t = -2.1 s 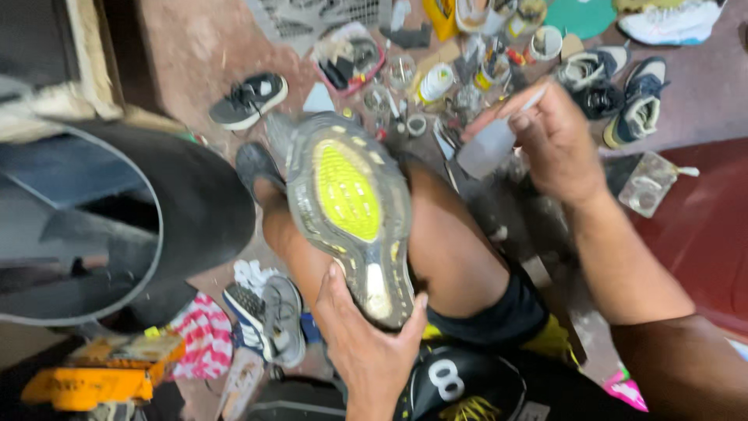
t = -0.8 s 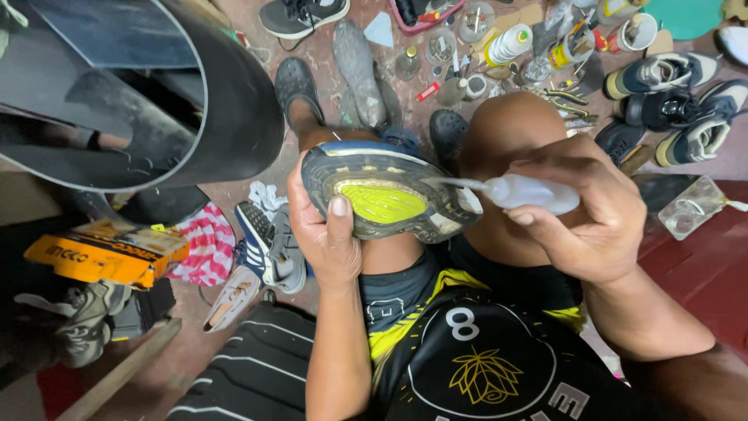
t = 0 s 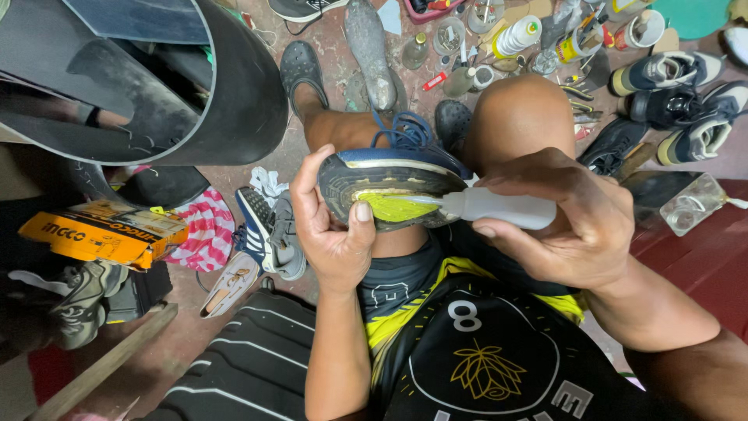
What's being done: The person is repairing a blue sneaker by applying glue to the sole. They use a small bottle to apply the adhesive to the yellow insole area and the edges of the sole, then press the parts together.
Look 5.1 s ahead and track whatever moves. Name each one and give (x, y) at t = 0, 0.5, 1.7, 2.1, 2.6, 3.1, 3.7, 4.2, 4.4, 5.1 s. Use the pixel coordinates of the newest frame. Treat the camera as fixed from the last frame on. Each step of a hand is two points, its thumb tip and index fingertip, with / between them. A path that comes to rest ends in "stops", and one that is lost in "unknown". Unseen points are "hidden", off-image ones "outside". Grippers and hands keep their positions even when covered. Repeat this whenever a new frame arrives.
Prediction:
blue sneaker with yellow sole patch: (392, 185) (392, 186) (391, 184) (390, 185) (387, 188) (391, 193) (378, 192) stops
small translucent glue bottle: (500, 207) (490, 206) (489, 205) (497, 207) (505, 214) (475, 174) (434, 146) (403, 157) stops
left hand: (366, 203)/(324, 152) (366, 205)/(325, 157) (363, 202)/(324, 157) (360, 204)/(317, 159) (346, 208)/(300, 156) (342, 223)/(290, 167) (347, 223)/(279, 171) (339, 213)/(289, 184) (363, 224)/(338, 207) (362, 220)/(336, 207)
right hand: (473, 220)/(505, 181) (459, 214)/(488, 178) (461, 219)/(488, 180) (468, 221)/(499, 183) (481, 224)/(505, 189) (480, 183)/(481, 153) (432, 157)/(436, 125) (392, 177)/(402, 139) (392, 179)/(399, 141) (393, 182)/(398, 145)

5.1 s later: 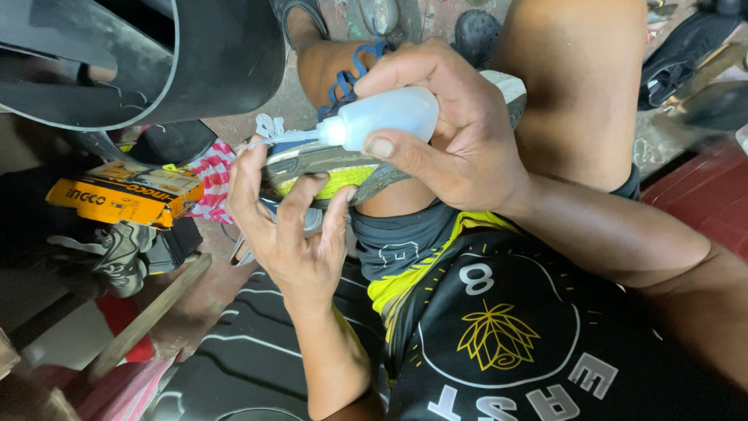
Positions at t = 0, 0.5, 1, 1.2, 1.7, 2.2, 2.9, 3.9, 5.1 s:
blue sneaker with yellow sole patch: (368, 158) (376, 156) (394, 118) (393, 118) (390, 117) (391, 117) (384, 123) (383, 126) (390, 117)
small translucent glue bottle: (383, 119) (392, 117) (442, 162) (455, 178) (448, 181) (440, 176) (469, 165) (471, 132) (487, 111)
left hand: (353, 189)/(318, 178) (353, 188)/(339, 175) (354, 186)/(338, 185) (351, 183)/(339, 190) (354, 184)/(341, 196) (353, 186)/(298, 193) (330, 185)/(276, 167) (327, 181)/(285, 155) (353, 170)/(292, 128)
right hand: (374, 146)/(376, 98) (381, 143)/(384, 91) (421, 182)/(432, 130) (435, 193)/(448, 147) (433, 197)/(444, 157) (423, 195)/(431, 155) (446, 182)/(457, 143) (457, 151)/(474, 104) (469, 133)/(490, 84)

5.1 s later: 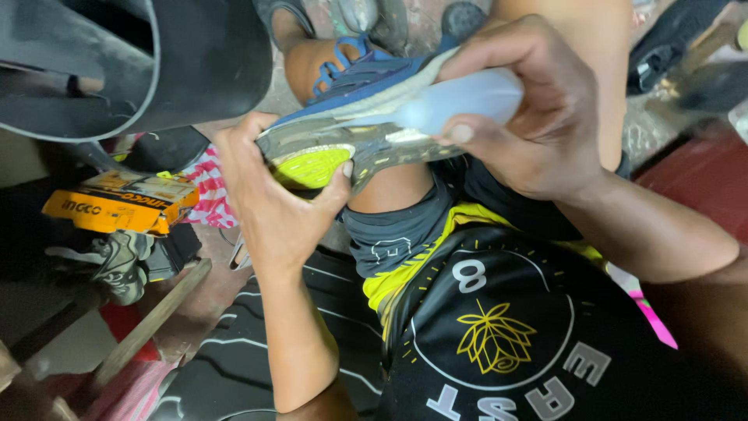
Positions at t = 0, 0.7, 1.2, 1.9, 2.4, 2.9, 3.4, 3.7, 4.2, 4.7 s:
blue sneaker with yellow sole patch: (374, 115) (452, 94) (457, 57) (325, 89) (320, 92) (315, 94) (318, 93) (321, 93) (312, 90) (318, 88)
small translucent glue bottle: (462, 103) (567, 51) (534, 86) (565, 171) (547, 163) (554, 162) (569, 162) (563, 158) (574, 160) (583, 164)
left hand: (341, 169)/(278, 131) (425, 155)/(413, 119) (464, 176)/(441, 108) (418, 167)/(388, 132) (429, 170)/(394, 127) (422, 169)/(387, 129) (410, 173)/(377, 129) (405, 170)/(376, 123) (398, 170)/(370, 116) (388, 171)/(350, 111)
right hand: (446, 125)/(463, 76) (546, 81)/(598, 14) (510, 108)/(547, 52) (538, 182)/(566, 145) (518, 175)/(540, 140) (520, 172)/(544, 136) (542, 168)/(561, 130) (535, 166)/(561, 130) (546, 167)/(570, 130) (556, 171)/(579, 133)

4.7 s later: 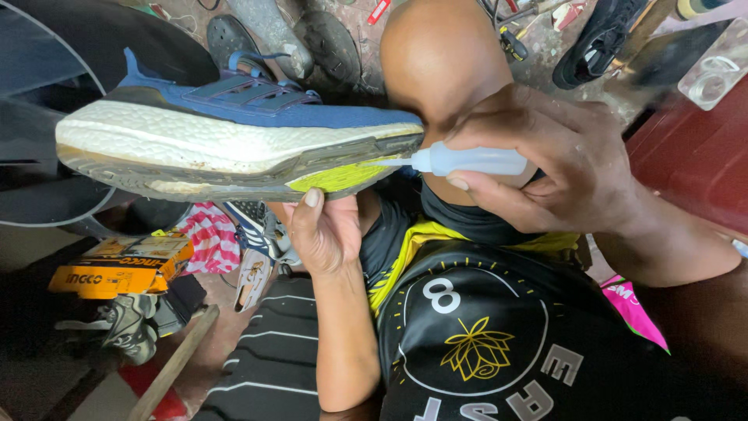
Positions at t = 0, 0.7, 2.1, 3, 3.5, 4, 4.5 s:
blue sneaker with yellow sole patch: (234, 134) (251, 127) (295, 118) (306, 108) (296, 133) (284, 136) (288, 127)
small translucent glue bottle: (472, 160) (476, 160) (453, 91) (444, 113) (415, 144) (437, 177) (437, 204)
left hand: (320, 197)/(276, 147) (314, 192)/(274, 142) (336, 159)/(316, 124) (399, 188)/(368, 149) (337, 207)/(283, 184) (353, 206)/(279, 179) (347, 207)/(276, 174)
right hand: (455, 170)/(456, 134) (460, 170)/(462, 135) (432, 104)/(457, 64) (432, 129)/(451, 81) (395, 161)/(406, 118) (413, 196)/(426, 151) (416, 212)/(405, 178)

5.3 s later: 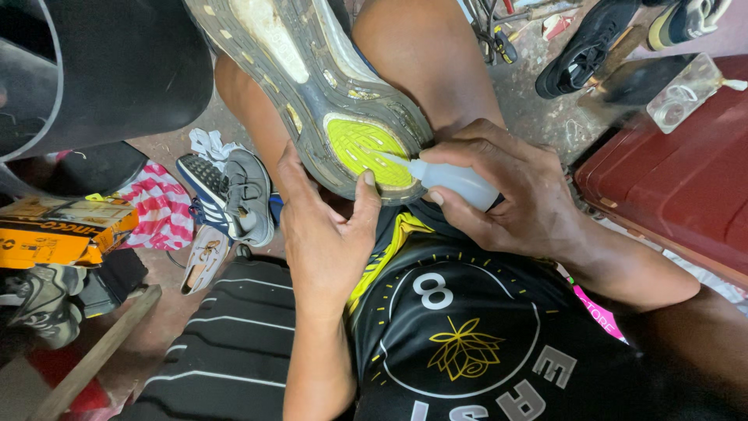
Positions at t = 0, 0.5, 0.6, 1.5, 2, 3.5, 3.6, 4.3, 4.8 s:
small translucent glue bottle: (459, 184) (462, 187) (462, 189) (474, 185) (476, 189) (496, 201) (499, 200) (475, 203) (471, 206)
left hand: (366, 177)/(301, 130) (368, 177)/(300, 131) (370, 177)/(303, 130) (376, 175)/(316, 122) (373, 172)/(303, 121) (365, 172)/(293, 127) (365, 174)/(293, 124) (354, 187)/(295, 137) (354, 185)/(295, 134)
right hand: (435, 192)/(430, 149) (438, 192)/(437, 153) (437, 193)/(436, 154) (451, 190)/(454, 153) (454, 190)/(454, 155) (470, 201)/(472, 164) (472, 197)/(476, 162) (454, 206)/(455, 170) (448, 209)/(447, 170)

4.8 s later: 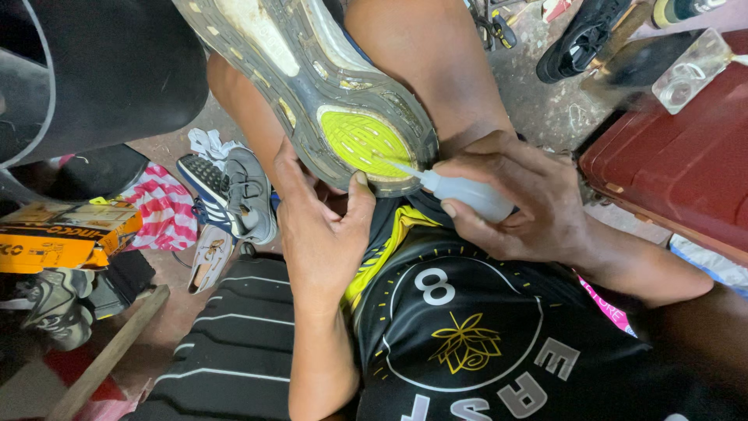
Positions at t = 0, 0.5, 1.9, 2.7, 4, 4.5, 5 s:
small translucent glue bottle: (471, 195) (461, 200) (467, 132) (394, 82) (406, 98) (412, 95) (498, 29)
left hand: (351, 179)/(288, 129) (361, 178)/(300, 124) (370, 152)/(326, 128) (384, 181)/(312, 136) (295, 129)/(280, 132) (330, 107)/(279, 128) (319, 118)/(274, 129)
right hand: (448, 200)/(446, 160) (439, 203)/(431, 170) (459, 144)/(451, 96) (362, 94)/(385, 60) (366, 117)/(395, 77) (367, 113)/(396, 76) (447, 45)/(473, 25)

